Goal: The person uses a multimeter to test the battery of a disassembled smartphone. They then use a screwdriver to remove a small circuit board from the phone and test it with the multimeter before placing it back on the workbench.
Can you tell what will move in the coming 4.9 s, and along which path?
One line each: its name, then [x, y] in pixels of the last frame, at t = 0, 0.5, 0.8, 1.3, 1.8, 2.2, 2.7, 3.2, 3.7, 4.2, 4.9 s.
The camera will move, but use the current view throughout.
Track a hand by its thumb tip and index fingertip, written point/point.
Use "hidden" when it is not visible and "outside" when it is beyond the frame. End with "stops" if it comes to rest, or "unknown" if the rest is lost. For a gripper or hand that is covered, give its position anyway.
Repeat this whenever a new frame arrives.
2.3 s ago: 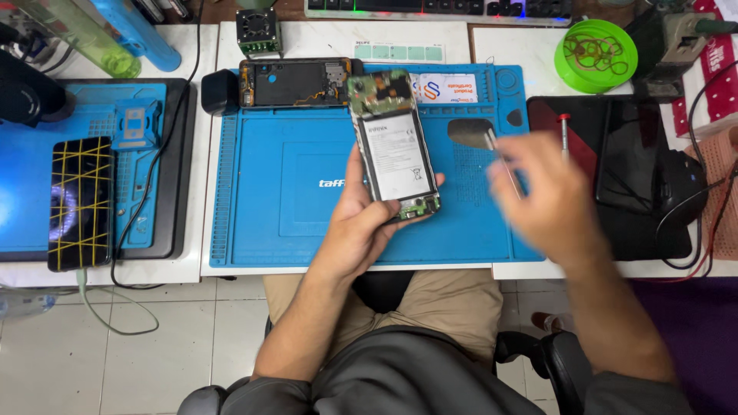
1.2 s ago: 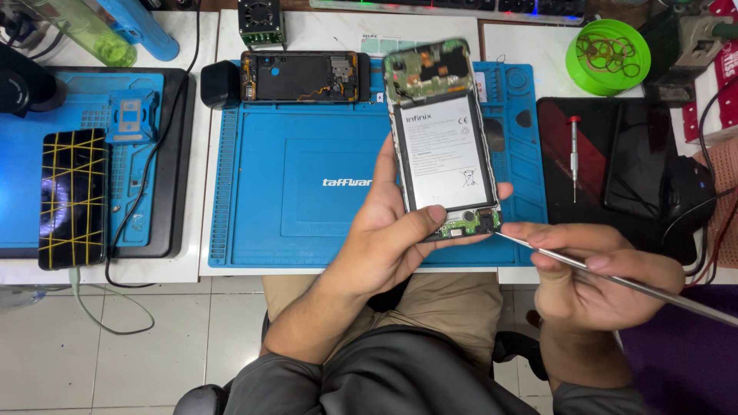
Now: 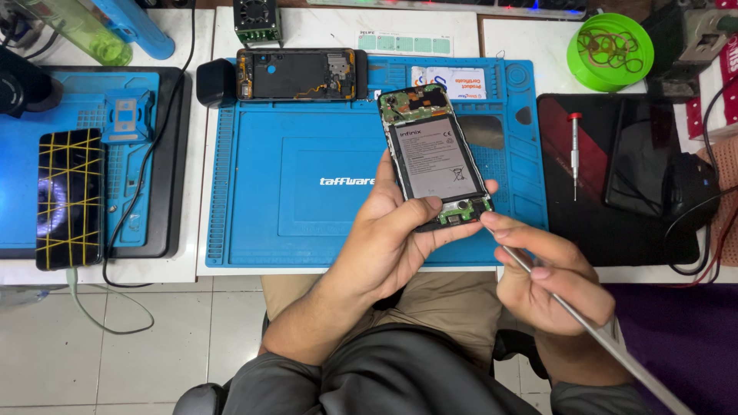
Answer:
opened Infinix phone with exposed battery: [434, 154] [438, 163] [433, 163] [421, 159] [386, 150] [412, 158] [434, 170] [404, 164] [412, 173] [395, 171] [395, 166]
long metal tweezers: [571, 311] [594, 312] [595, 303] [578, 303] [544, 286] [561, 289] [595, 304] [612, 284] [606, 280] [578, 304] [560, 278]
small green circuit board: [464, 211] [467, 216] [466, 218] [462, 211] [456, 195] [464, 203] [468, 211] [464, 209] [458, 219] [457, 213] [455, 211]
left hand: [434, 200]/[425, 132] [436, 196]/[474, 155] [435, 201]/[465, 155] [434, 196]/[450, 142] [432, 192]/[420, 130] [431, 196]/[442, 141] [434, 195]/[461, 152] [431, 205]/[441, 144] [422, 206]/[458, 163] [423, 208]/[445, 159] [420, 204]/[442, 153]
right hand: [499, 245]/[550, 258] [497, 262]/[549, 262] [495, 254]/[546, 255] [484, 247]/[534, 252] [479, 233]/[524, 241] [488, 244]/[536, 250] [502, 251]/[550, 249] [527, 238]/[576, 241] [520, 243]/[571, 236] [495, 238]/[539, 241] [501, 243]/[543, 238]

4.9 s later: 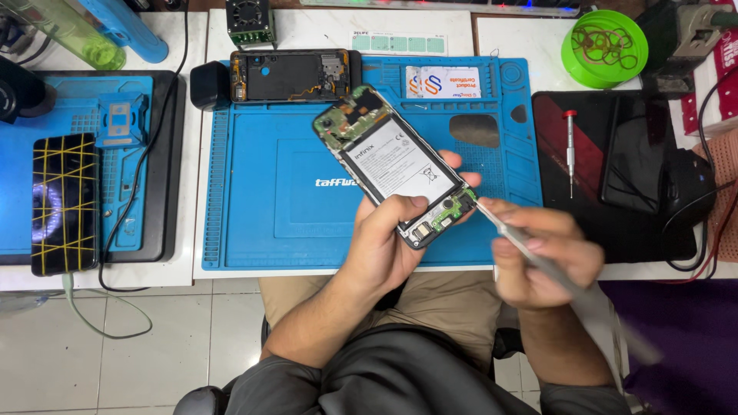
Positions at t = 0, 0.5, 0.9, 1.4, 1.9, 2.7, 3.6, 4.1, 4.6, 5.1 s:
opened Infinix phone with exposed battery: [393, 165] [392, 155] [391, 153] [394, 152] [391, 151] [389, 149] [283, 186] [277, 181] stops
long metal tweezers: [559, 277] [584, 263] [562, 282] [566, 264] [564, 265] [594, 219] [522, 113] [508, 108] [523, 104] [530, 158]
small green circuit board: [453, 210] [456, 218] [451, 218] [453, 218] [456, 217] [452, 215] [423, 154] [419, 142] [423, 137] [436, 148]
left hand: [418, 202]/[440, 151] [426, 221]/[449, 158] [425, 218]/[446, 157] [424, 217]/[449, 156] [422, 213]/[442, 152] [418, 208]/[437, 147] [278, 192]/[264, 175] [258, 183]/[251, 164] [408, 174]/[410, 124] [426, 157]/[427, 143]
right hand: [500, 241]/[542, 237] [489, 226]/[506, 180] [472, 215]/[481, 192] [470, 223]/[474, 192] [470, 218]/[479, 197] [476, 220]/[471, 199] [443, 154]/[440, 143] [439, 141]/[436, 131] [447, 138]/[441, 126] [455, 153]/[448, 133]

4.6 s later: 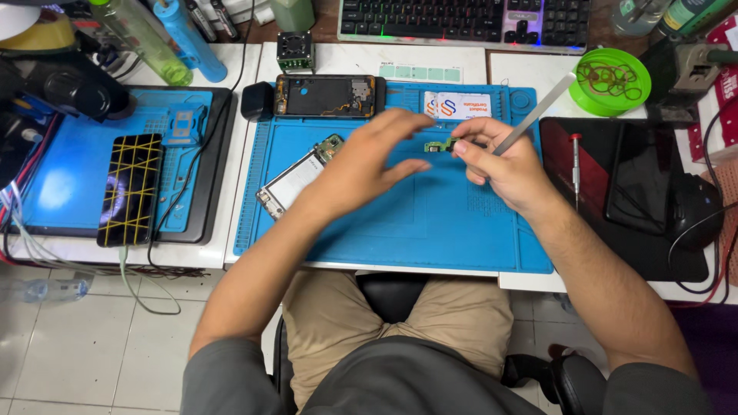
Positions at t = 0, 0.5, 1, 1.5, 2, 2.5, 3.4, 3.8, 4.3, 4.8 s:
long metal tweezers: [530, 119] [536, 164] [536, 177] [506, 191] [487, 206] [520, 155] [521, 162] [558, 124] [549, 136] [542, 132]
left hand: [424, 172]/[429, 127] [441, 157]/[443, 146] [436, 154]/[440, 147] [440, 162]/[442, 154] [434, 154]/[436, 151] [436, 154]/[440, 144] [432, 158]/[435, 138] [427, 148]/[434, 130] [423, 148]/[432, 129] [423, 146]/[428, 126]
right hand: [462, 147]/[456, 137] [469, 158]/[463, 140] [460, 167]/[460, 138] [457, 159]/[458, 145] [448, 163]/[462, 130] [454, 163]/[453, 151] [459, 162]/[458, 139] [526, 130]/[518, 128] [500, 142]/[509, 130] [491, 143]/[500, 140]

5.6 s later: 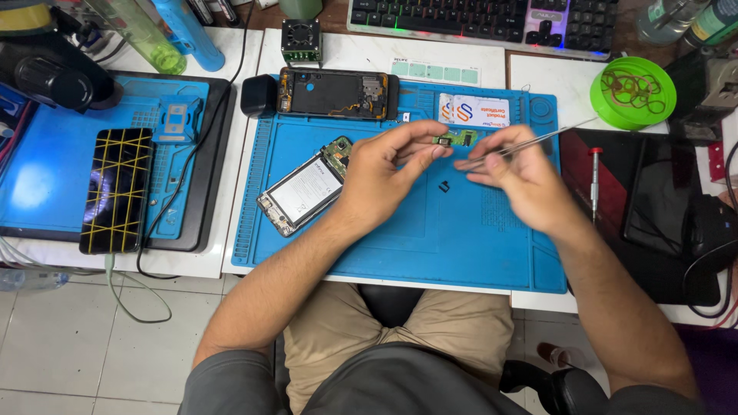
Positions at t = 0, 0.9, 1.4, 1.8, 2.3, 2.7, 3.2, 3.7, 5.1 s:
long metal tweezers: [527, 143] [575, 157] [570, 153] [572, 156] [568, 128] [554, 130] [588, 148] [611, 165] [618, 181]
small green circuit board: [455, 138] [457, 161] [458, 162] [457, 165] [450, 154] [453, 156] [498, 194] [515, 216] [521, 220]
left hand: [436, 152]/[442, 127] [448, 167]/[458, 149] [449, 169]/[458, 149] [451, 170]/[450, 157] [429, 143]/[436, 148] [430, 142]/[437, 148] [475, 193]/[476, 196] [480, 204]/[486, 213] [478, 199]/[486, 216]
right hand: [489, 155]/[488, 146] [529, 163]/[542, 154] [525, 160]/[539, 151] [526, 162]/[539, 157] [525, 131]/[535, 127] [524, 140]/[523, 128] [526, 189]/[522, 189] [551, 214]/[536, 217] [571, 225]/[534, 225]

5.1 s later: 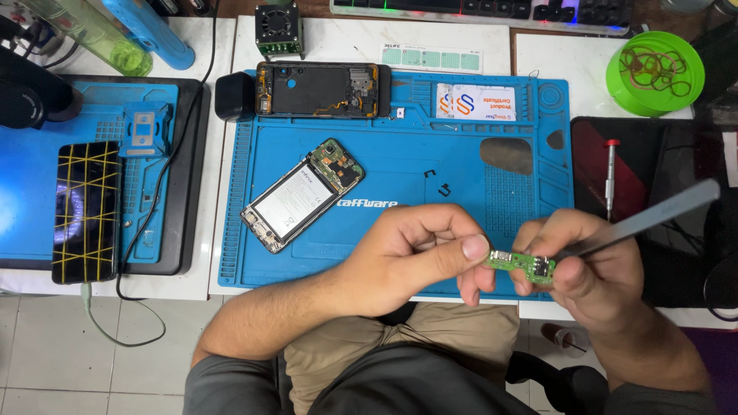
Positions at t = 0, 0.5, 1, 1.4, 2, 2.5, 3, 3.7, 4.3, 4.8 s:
long metal tweezers: [634, 224] [623, 224] [620, 218] [620, 211] [579, 219] [530, 145] [503, 190] stops
small green circuit board: [520, 264] [513, 256] [512, 244] [508, 232] [496, 238] [471, 201] [447, 235] [457, 275] [430, 229] [417, 226]
left hand: [470, 245]/[480, 260] [467, 239]/[477, 252] [473, 244]/[475, 240] [477, 245]/[481, 225] [480, 250]/[484, 229] [446, 217]/[444, 200] [430, 246]/[430, 227] [433, 288]/[434, 277] outside outside
right hand: [577, 272]/[534, 261] [562, 261]/[531, 263] [558, 248]/[534, 254] [547, 232]/[534, 243] [523, 235]/[513, 241] [532, 184]/[518, 177] [463, 261]/[470, 228] [461, 282]/[476, 270] [432, 223]/[430, 200] [419, 223]/[416, 199]

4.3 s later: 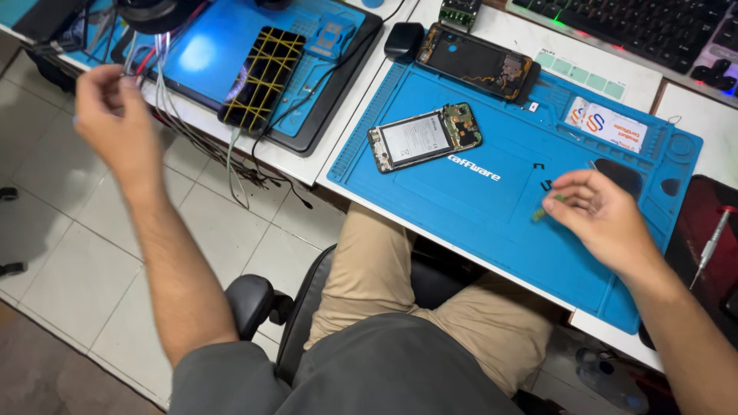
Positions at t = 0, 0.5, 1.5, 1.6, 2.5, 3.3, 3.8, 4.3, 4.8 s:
small green circuit board: [543, 211] [530, 205] [531, 205] [530, 204] [545, 202] [544, 212] [546, 214] [549, 220] [550, 229]
white charging cable: [164, 98] [161, 91] [162, 106] [165, 126] [201, 151] [318, 143] [313, 143] [332, 154] [369, 168]
left hand: [131, 85]/[128, 73] [166, 109]/[163, 109] [168, 126]/[172, 131] [190, 168]/[193, 172] [160, 213]/[167, 198] [526, 217]/[527, 208] [523, 215]/[526, 207] [528, 216]/[530, 210] [529, 220]/[534, 209]
right hand: [550, 205]/[554, 186] [535, 202]/[540, 182] [535, 202]/[541, 183] [534, 200]/[540, 181] [551, 199]/[555, 181] [559, 219]/[551, 199] [550, 217]/[546, 202] [559, 220]/[568, 198] outside

